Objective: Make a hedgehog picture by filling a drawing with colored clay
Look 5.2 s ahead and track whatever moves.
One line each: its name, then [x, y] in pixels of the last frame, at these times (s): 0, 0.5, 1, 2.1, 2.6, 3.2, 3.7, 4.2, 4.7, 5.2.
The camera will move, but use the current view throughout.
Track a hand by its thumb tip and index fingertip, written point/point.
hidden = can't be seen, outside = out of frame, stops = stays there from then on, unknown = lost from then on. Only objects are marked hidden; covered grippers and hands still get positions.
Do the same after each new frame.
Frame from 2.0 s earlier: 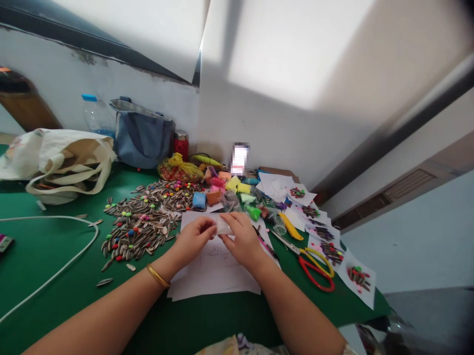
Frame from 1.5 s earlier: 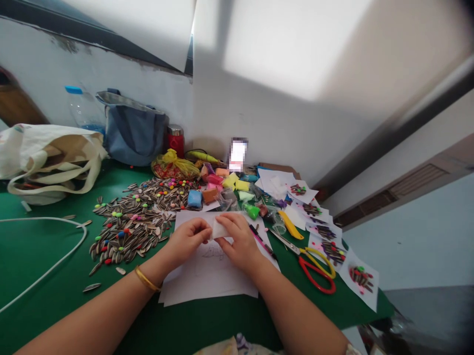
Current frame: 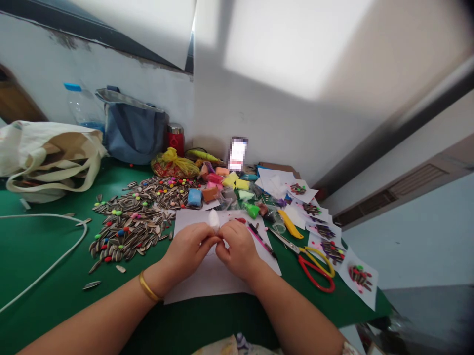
white clay in a clear plastic bag: [214, 219] [215, 217] [215, 218] [217, 228] [214, 227] [213, 226] [214, 230] [218, 228] [220, 230] [224, 233]
left hand: [217, 238]/[212, 245] [215, 235]/[216, 240] [215, 237]/[213, 244] [207, 227]/[204, 237] [204, 226]/[202, 237] [203, 225]/[200, 235] [206, 224]/[201, 233] [210, 227]/[209, 225] [213, 229]/[215, 221] [215, 232]/[216, 228]
right hand: [221, 240]/[220, 244] [219, 235]/[219, 239] [219, 236]/[218, 244] [228, 227]/[229, 206] [250, 170]/[245, 160] [247, 166]/[243, 159] [209, 245]/[206, 218] [217, 235]/[215, 224] [214, 238]/[215, 225] [214, 236]/[218, 231]

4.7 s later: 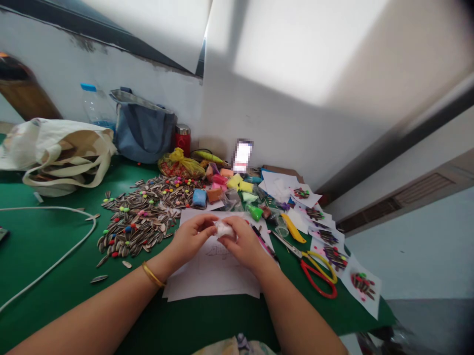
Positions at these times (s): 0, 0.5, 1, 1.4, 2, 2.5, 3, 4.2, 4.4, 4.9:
left hand: [217, 229]/[220, 221] [220, 232]/[221, 228] [217, 229]/[217, 229] [215, 230]/[220, 222] [215, 229]/[212, 224] [215, 232]/[216, 230] [217, 233]/[218, 234] [217, 232]/[220, 226] [218, 234]/[222, 231] [218, 232]/[219, 226]

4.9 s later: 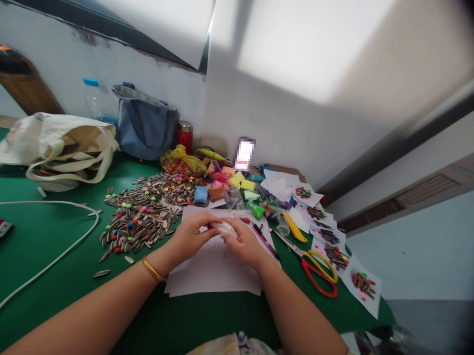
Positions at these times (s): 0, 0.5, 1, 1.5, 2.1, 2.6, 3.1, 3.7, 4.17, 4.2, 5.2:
white clay in a clear plastic bag: [227, 230] [227, 232] [231, 223] [227, 226] [232, 219] [219, 217] [226, 221] [226, 216] stops
small piece of white clay: hidden hidden [205, 209] hidden hidden hidden [215, 223] [220, 227] [224, 230] stops
left hand: [220, 229]/[221, 223] [218, 226]/[219, 226] [208, 210]/[208, 208] [216, 221]/[214, 215] [204, 204]/[205, 203] [213, 214]/[209, 217] [216, 219]/[212, 217] [226, 230]/[224, 238] [227, 231]/[225, 241] [227, 232]/[225, 242] [225, 229]/[222, 235]
right hand: [225, 235]/[218, 220] [224, 237]/[215, 224] [228, 228]/[227, 216] [224, 232]/[223, 223] [234, 226]/[231, 210] [225, 220]/[224, 213] [228, 224]/[224, 214] [220, 234]/[221, 231] [221, 234]/[223, 236] [221, 234]/[224, 236] [223, 233]/[228, 236]

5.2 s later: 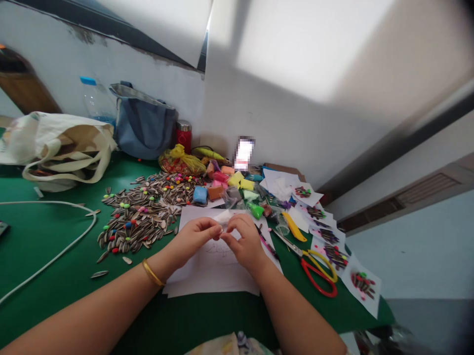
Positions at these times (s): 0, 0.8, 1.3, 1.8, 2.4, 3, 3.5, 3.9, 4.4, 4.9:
left hand: [224, 229]/[220, 235] [222, 227]/[219, 221] [221, 227]/[221, 228] [223, 229]/[224, 228] [223, 230]/[225, 227] [221, 229]/[219, 232] [223, 229]/[221, 228] [222, 227]/[222, 223] [223, 227]/[221, 228] [224, 229]/[219, 232]
right hand: [222, 233]/[227, 236] [224, 230]/[223, 230] [222, 232]/[220, 228] [228, 228]/[224, 231] [222, 231]/[223, 236] [220, 233]/[220, 238] [223, 233]/[223, 238] [223, 230]/[224, 236] [225, 228]/[226, 234] [225, 227]/[226, 232]

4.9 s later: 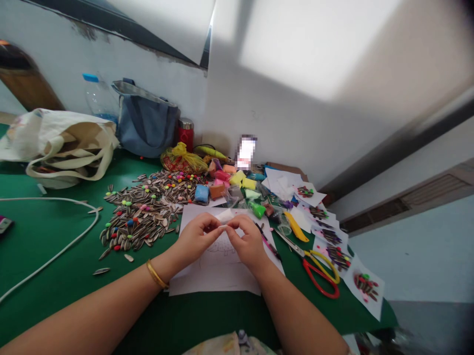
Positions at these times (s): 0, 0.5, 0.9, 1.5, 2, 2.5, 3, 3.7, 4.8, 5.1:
small piece of white clay: [224, 227] [223, 224] [224, 231] [224, 231] [225, 230] [224, 226] [224, 226] [223, 226] [219, 243] [218, 243]
left hand: [226, 228]/[221, 231] [224, 226]/[225, 227] [226, 230]/[225, 235] [225, 231]/[223, 237] [227, 229]/[225, 235] [226, 229]/[223, 230] [223, 225]/[221, 228] [223, 226]/[221, 231] [215, 247]/[212, 249] [215, 244]/[211, 249]
right hand: [227, 227]/[227, 231] [228, 228]/[223, 222] [219, 237]/[218, 225] [219, 238]/[218, 226] [222, 232]/[222, 228] [229, 227]/[228, 227] [226, 230]/[226, 228] [228, 229]/[226, 224] [227, 239]/[221, 239] [227, 239]/[221, 240]

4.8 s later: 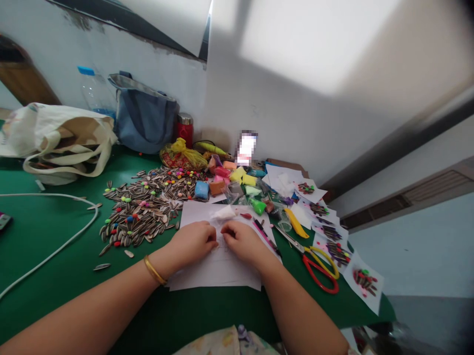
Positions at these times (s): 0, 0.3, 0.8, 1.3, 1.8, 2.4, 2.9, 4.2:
left hand: [215, 243]/[212, 245] [214, 240]/[211, 245] [217, 241]/[212, 244] [212, 246]/[213, 244] [211, 250]/[210, 250] [209, 256]/[207, 254] [212, 253]/[214, 249] [211, 256]/[216, 247]
right hand: [226, 235]/[221, 235] [226, 235]/[221, 236] [229, 244]/[217, 242] [225, 245]/[216, 242] [225, 244]/[216, 241] [225, 248]/[214, 241] [227, 246]/[217, 241] [226, 247]/[216, 244]

